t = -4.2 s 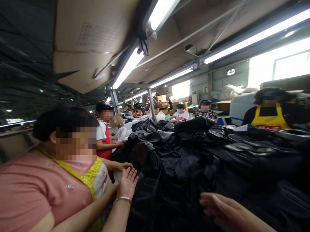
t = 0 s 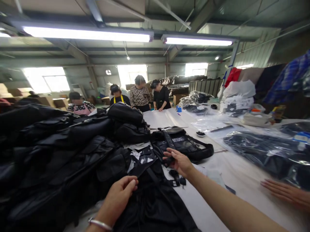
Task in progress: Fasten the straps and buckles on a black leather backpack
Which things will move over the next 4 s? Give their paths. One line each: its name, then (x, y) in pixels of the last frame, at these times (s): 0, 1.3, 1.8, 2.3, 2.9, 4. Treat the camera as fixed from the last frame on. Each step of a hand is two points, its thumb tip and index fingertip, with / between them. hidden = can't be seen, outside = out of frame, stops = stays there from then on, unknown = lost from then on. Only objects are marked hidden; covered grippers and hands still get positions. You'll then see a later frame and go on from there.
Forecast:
black leather backpack: (155, 203) outside outside (155, 230) (154, 227) outside
left hand: (139, 180)/(140, 180) (157, 195)/(152, 200) (150, 202)/(148, 211) (135, 206)/(136, 206) (144, 201)/(141, 206) outside
right hand: (170, 154)/(167, 150) (154, 209)/(160, 210) (146, 191)/(150, 193) (142, 186)/(146, 188) (139, 184)/(143, 186) (143, 225)/(142, 222)

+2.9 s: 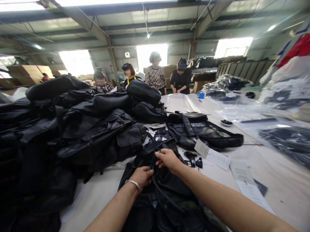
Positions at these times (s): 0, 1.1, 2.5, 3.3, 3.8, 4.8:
black leather backpack: (162, 193) (162, 206) (160, 191) (158, 189) (153, 189) (159, 187)
left hand: (158, 169)/(154, 172) (149, 201)/(149, 203) (148, 180)/(149, 180) (141, 143)/(141, 143) (133, 172)/(134, 162) (134, 169)/(132, 171)
right hand: (154, 153)/(158, 156) (155, 187)/(154, 185) (153, 148)/(153, 142) (164, 169)/(164, 170) (166, 188)/(167, 188) (164, 163)/(165, 162)

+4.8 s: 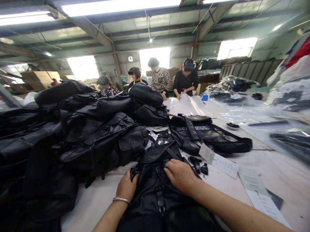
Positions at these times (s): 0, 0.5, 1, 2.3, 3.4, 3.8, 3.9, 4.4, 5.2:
black leather backpack: (162, 193) (162, 193) (162, 192) (165, 182) (167, 184) (167, 184) (168, 184) (169, 179) (170, 183)
left hand: (136, 174)/(134, 176) (147, 177)/(147, 166) (144, 176)/(147, 176) (160, 175)/(164, 176) (158, 181)/(163, 181) (159, 180)/(162, 183) (159, 180)/(161, 184) (158, 185)/(159, 190) (147, 199)/(152, 200)
right hand: (167, 169)/(168, 168) (154, 173)/(156, 174) (160, 182)/(164, 184) (172, 181)/(173, 186) (179, 164)/(178, 164) (177, 169)/(174, 168) (180, 167)/(177, 166) (185, 165)/(180, 165) (186, 175)/(177, 174)

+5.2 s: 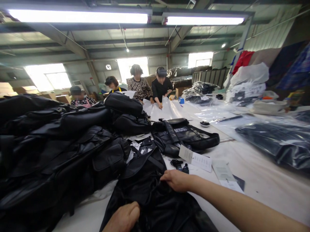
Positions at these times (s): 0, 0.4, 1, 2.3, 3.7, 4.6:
black leather backpack: (153, 197) (152, 198) (150, 195) (145, 204) (143, 201) (149, 202)
left hand: (128, 224)/(134, 224) (141, 216)/(137, 223) (146, 224)/(143, 226) outside/(146, 229) outside/(149, 230) (130, 229)/(144, 206)
right hand: (167, 183)/(160, 184) (164, 176)/(161, 179) (164, 174)/(158, 175) unknown

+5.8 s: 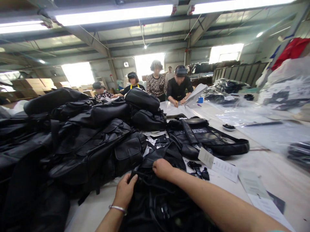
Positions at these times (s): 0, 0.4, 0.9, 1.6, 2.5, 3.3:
black leather backpack: (165, 190) (166, 191) (173, 191) (170, 195) (171, 190) (173, 208)
left hand: (137, 175)/(137, 178) (134, 173)/(133, 174) (155, 173)/(155, 167) (134, 178)/(132, 173) (150, 195)/(158, 181) (157, 193)/(162, 191)
right hand: (154, 168)/(154, 169) (183, 163)/(180, 163) (189, 161)/(191, 167) (187, 165)/(190, 165) (158, 143)/(162, 147) (165, 168)/(171, 172)

